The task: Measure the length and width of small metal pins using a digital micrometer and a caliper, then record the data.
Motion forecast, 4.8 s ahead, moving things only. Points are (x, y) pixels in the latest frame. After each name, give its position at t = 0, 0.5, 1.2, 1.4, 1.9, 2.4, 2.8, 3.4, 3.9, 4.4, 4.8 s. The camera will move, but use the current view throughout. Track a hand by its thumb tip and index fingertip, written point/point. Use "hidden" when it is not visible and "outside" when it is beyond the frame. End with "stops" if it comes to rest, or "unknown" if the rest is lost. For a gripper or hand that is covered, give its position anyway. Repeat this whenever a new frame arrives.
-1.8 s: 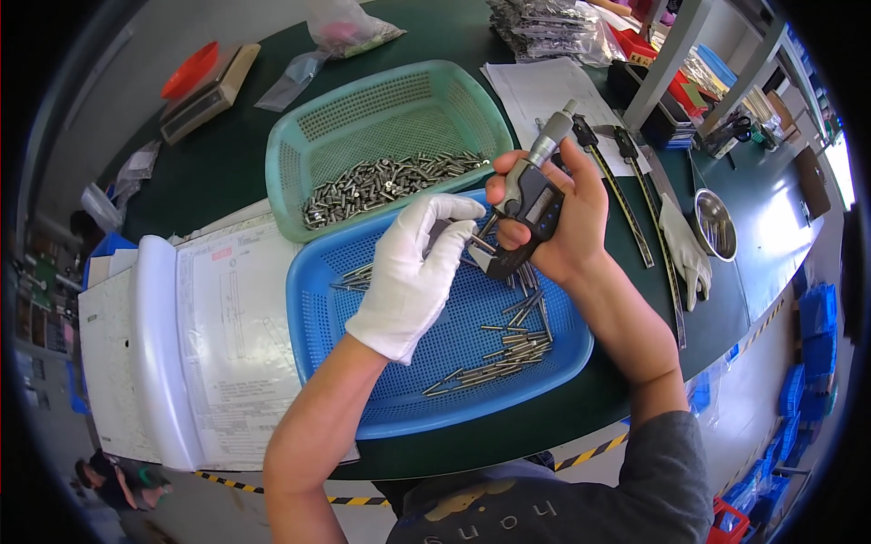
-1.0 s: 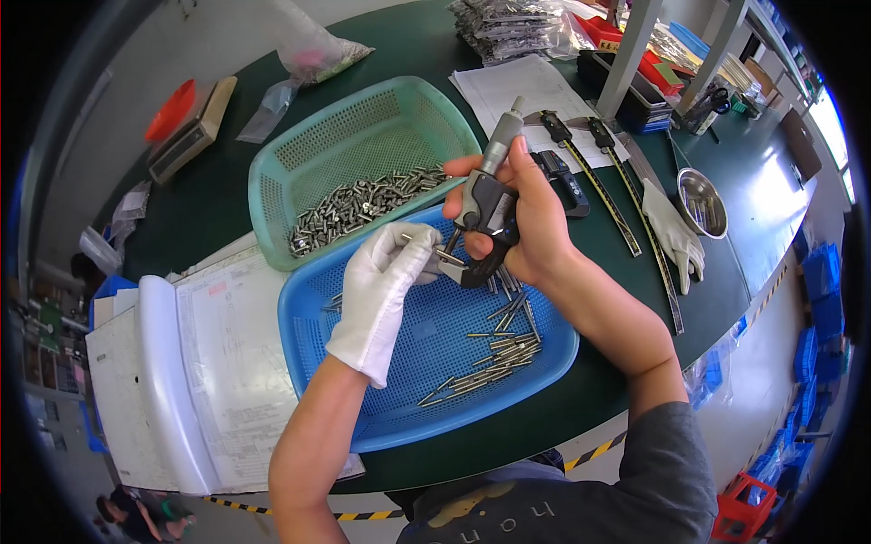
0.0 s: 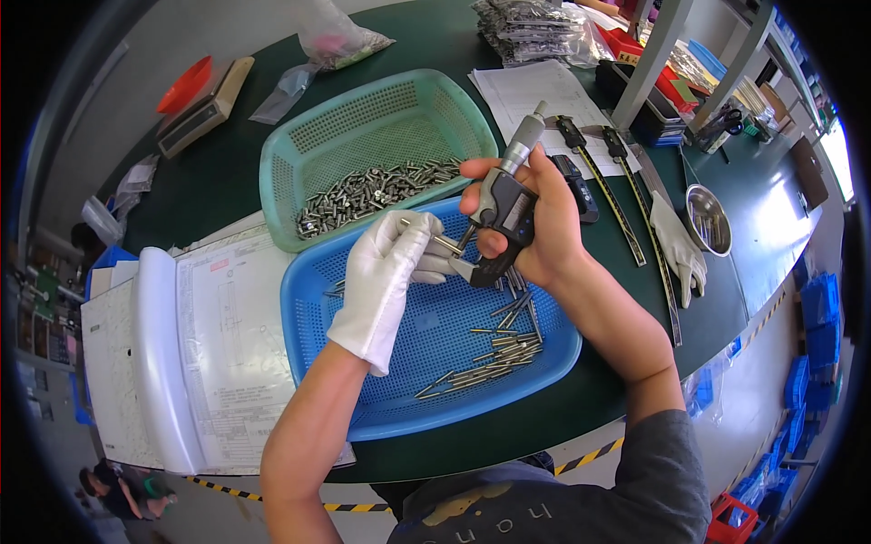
left hand: (425, 218)/(435, 228) (427, 221)/(436, 232) (445, 270)/(446, 266) (449, 274)/(448, 271) (468, 271)/(459, 274) (417, 250)/(427, 252) (433, 251)/(443, 258) (428, 250)/(440, 255) (434, 249)/(443, 256) (431, 244)/(441, 250) (412, 221)/(427, 236)
right hand: (538, 144)/(468, 169) (538, 135)/(475, 178) (542, 142)/(468, 167) (541, 142)/(468, 168) (541, 143)/(467, 172) (532, 146)/(465, 181) (521, 151)/(459, 194) (525, 142)/(459, 196) (525, 149)/(460, 189) (525, 143)/(462, 189) (530, 142)/(461, 186)

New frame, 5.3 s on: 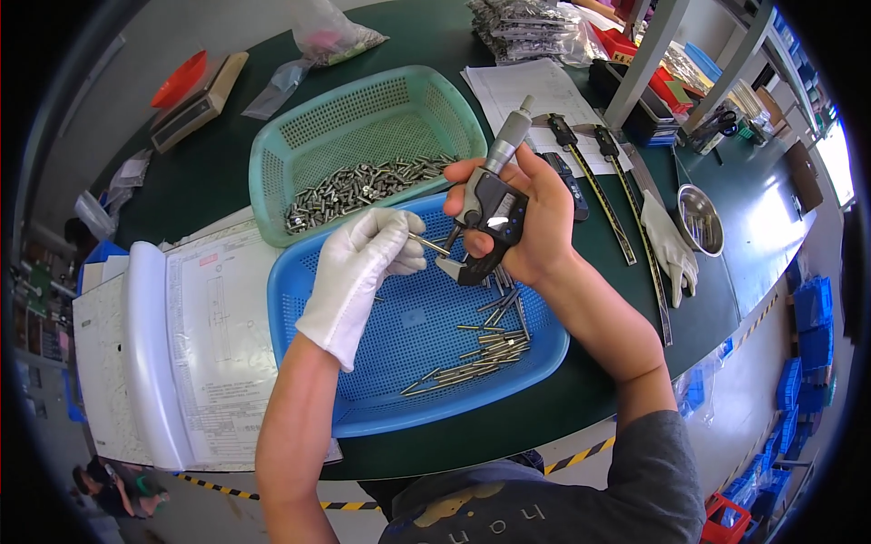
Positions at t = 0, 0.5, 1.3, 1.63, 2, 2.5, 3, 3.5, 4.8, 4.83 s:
digital micrometer: (493, 207) (491, 208) (493, 206) (488, 207) (490, 206) (492, 206) (493, 207) (492, 206) (483, 222) (483, 222)
steel pin: (423, 241) (420, 242) (417, 240) (417, 241) (424, 241) (429, 244) (436, 245) (437, 244) (424, 266) (424, 266)
left hand: (401, 218)/(410, 227) (415, 227)/(427, 238) (416, 224)/(428, 236) (391, 211)/(413, 229) (402, 213)/(421, 230) (402, 215)/(421, 231) (412, 217)/(427, 234) (426, 231)/(437, 239) (418, 268)/(425, 264) (419, 268)/(425, 265)
right hand: (522, 141)/(453, 174) (522, 136)/(453, 179) (522, 140)/(453, 179) (522, 137)/(450, 178) (524, 139)/(451, 174) (524, 137)/(456, 178) (529, 139)/(453, 171) (526, 137)/(457, 175) (500, 146)/(438, 197) (501, 146)/(438, 198)

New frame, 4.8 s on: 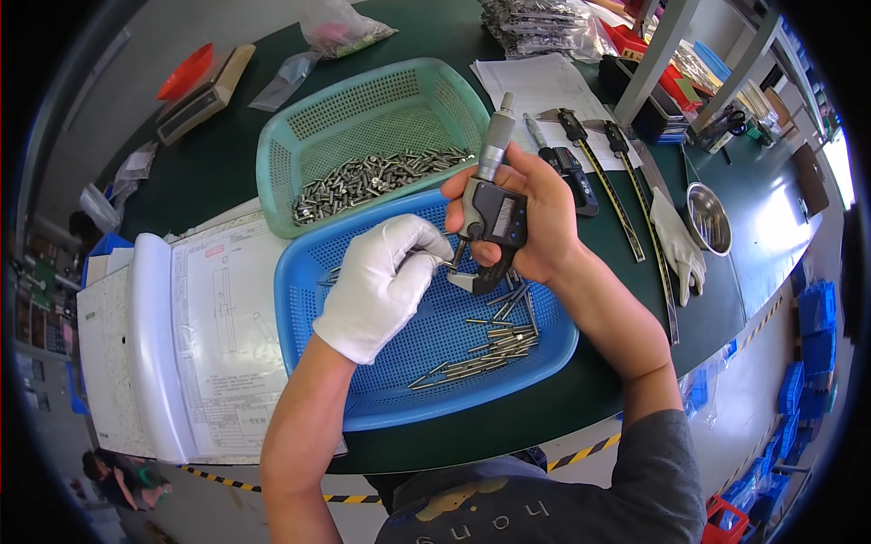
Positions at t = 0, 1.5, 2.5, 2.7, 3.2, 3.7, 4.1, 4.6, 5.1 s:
digital micrometer: (494, 215) (493, 214) (489, 208) (495, 203) (506, 198) (508, 199) (499, 207) (492, 214) (489, 215)
steel pin: (434, 258) (439, 261) (425, 244) (412, 237) hidden hidden hidden hidden hidden
steel pin: hidden hidden hidden hidden hidden (409, 224) (426, 252) stops
left hand: (429, 261)/(435, 257) (428, 257)/(434, 252) (418, 244)/(421, 239) (405, 238)/(406, 231) (482, 322)/(477, 319) (407, 229)/(407, 221) (420, 251)/(424, 252) (425, 257)/(429, 254) (425, 256)/(420, 256)
right hand: (513, 139)/(450, 190) (518, 136)/(450, 187) (522, 129)/(447, 182) (530, 127)/(451, 174) (544, 130)/(464, 166) (542, 133)/(468, 168) (524, 138)/(458, 183) (516, 138)/(453, 192) (515, 136)/(449, 192)

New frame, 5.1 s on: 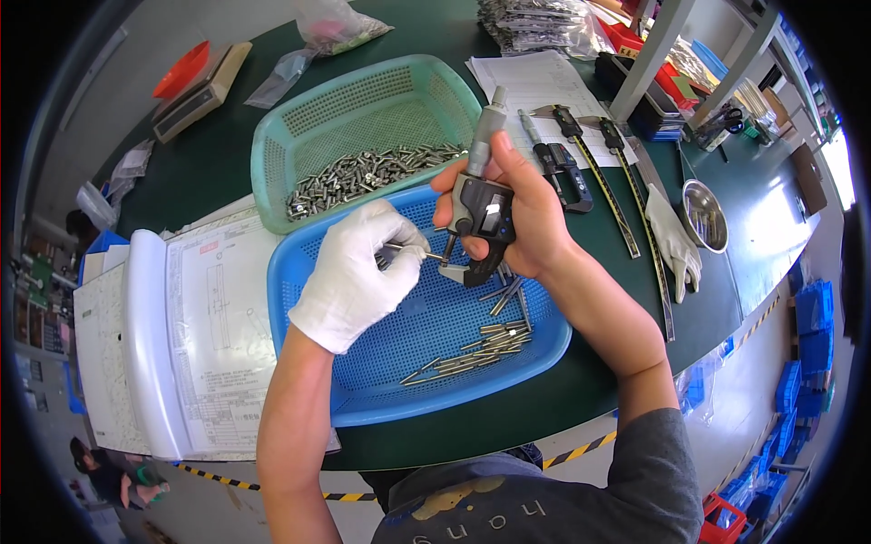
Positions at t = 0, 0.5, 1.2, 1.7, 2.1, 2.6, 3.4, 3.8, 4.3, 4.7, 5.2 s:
digital micrometer: (480, 209) (481, 213) (491, 201) (513, 189) (513, 187) (514, 189) (501, 193) (492, 195) (491, 195) (494, 193) (483, 209)
steel pin: (416, 252) (425, 259) (433, 233) (449, 227) (455, 223) (458, 223) (441, 232) (439, 239) (435, 232) (411, 211) (422, 260)
left hand: (417, 251)/(412, 251) (427, 259)/(420, 256) (417, 237)/(417, 242) (458, 210)/(453, 234) (458, 205)/(457, 231) (460, 207)/(460, 228) (442, 217)/(444, 234) (442, 223)/(442, 240) (428, 212)/(433, 231) (404, 201)/(416, 213) (415, 250)/(423, 245)
right hand: (506, 131)/(440, 186) (501, 135)/(439, 192) (523, 125)/(454, 171) (552, 119)/(479, 153) (553, 118)/(482, 151) (552, 119)/(483, 151) (533, 130)/(463, 157) (525, 122)/(460, 168) (528, 129)/(454, 160) (528, 130)/(456, 161) (502, 137)/(442, 187)

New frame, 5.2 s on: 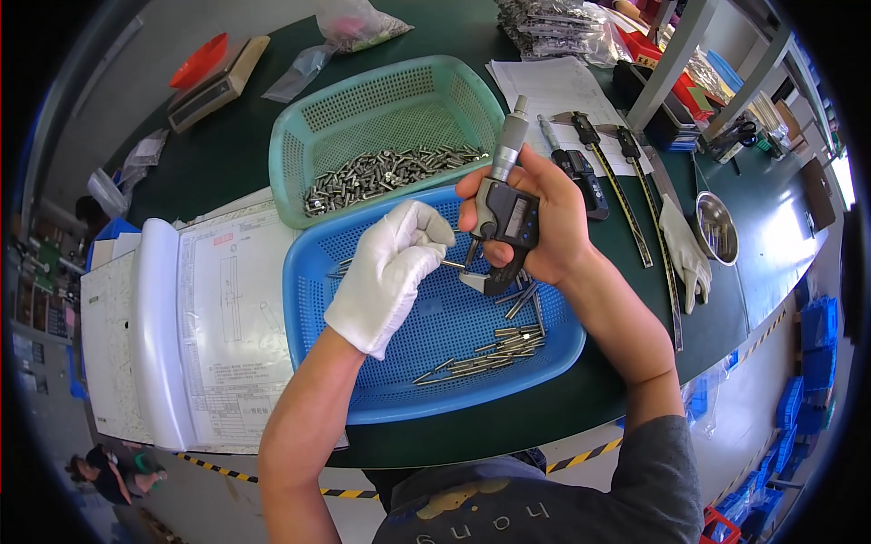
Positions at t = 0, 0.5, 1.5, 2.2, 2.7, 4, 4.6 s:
digital micrometer: (505, 214) (503, 217) (502, 220) (504, 216) (504, 217) (501, 218) (519, 191)
steel pin: (442, 261) (449, 263) (450, 265) (448, 261) (454, 264) (464, 267) hidden
left hand: (436, 250)/(443, 246) (446, 254)/(448, 248) (441, 257)/(446, 250) (437, 249)/(445, 244) (440, 251)/(449, 249) (452, 255)/(454, 246) (489, 282)/(485, 269)
right hand: (526, 142)/(465, 189) (526, 142)/(462, 194) (521, 147)/(457, 193) (526, 139)/(461, 192) (524, 139)/(462, 193) (518, 144)/(462, 196) (563, 133)/(484, 153)

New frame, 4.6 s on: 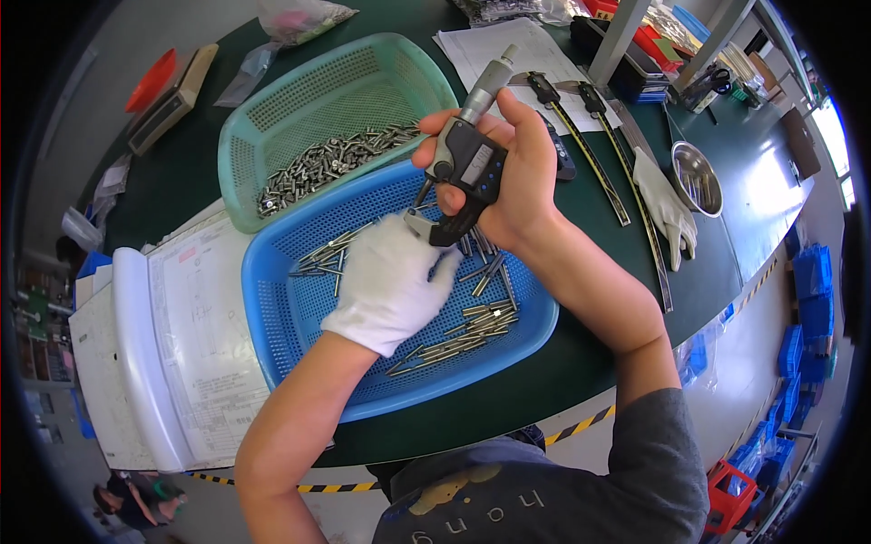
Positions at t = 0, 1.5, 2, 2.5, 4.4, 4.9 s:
digital micrometer: (467, 160) (456, 186) (452, 187) (450, 188) (466, 166) (463, 165)
steel pin: hidden (399, 243) (403, 246) (401, 245) (406, 217) (403, 214)
left hand: (452, 260)/(446, 247) (384, 243)/(385, 247) (388, 246)/(388, 249) (385, 240)/(387, 244) (378, 191)/(401, 201) (369, 183)/(399, 200)
right hand: (508, 92)/(424, 125) (473, 107)/(410, 163) (463, 102)/(410, 171) (464, 105)/(403, 170) (499, 91)/(429, 133) (499, 85)/(423, 135)

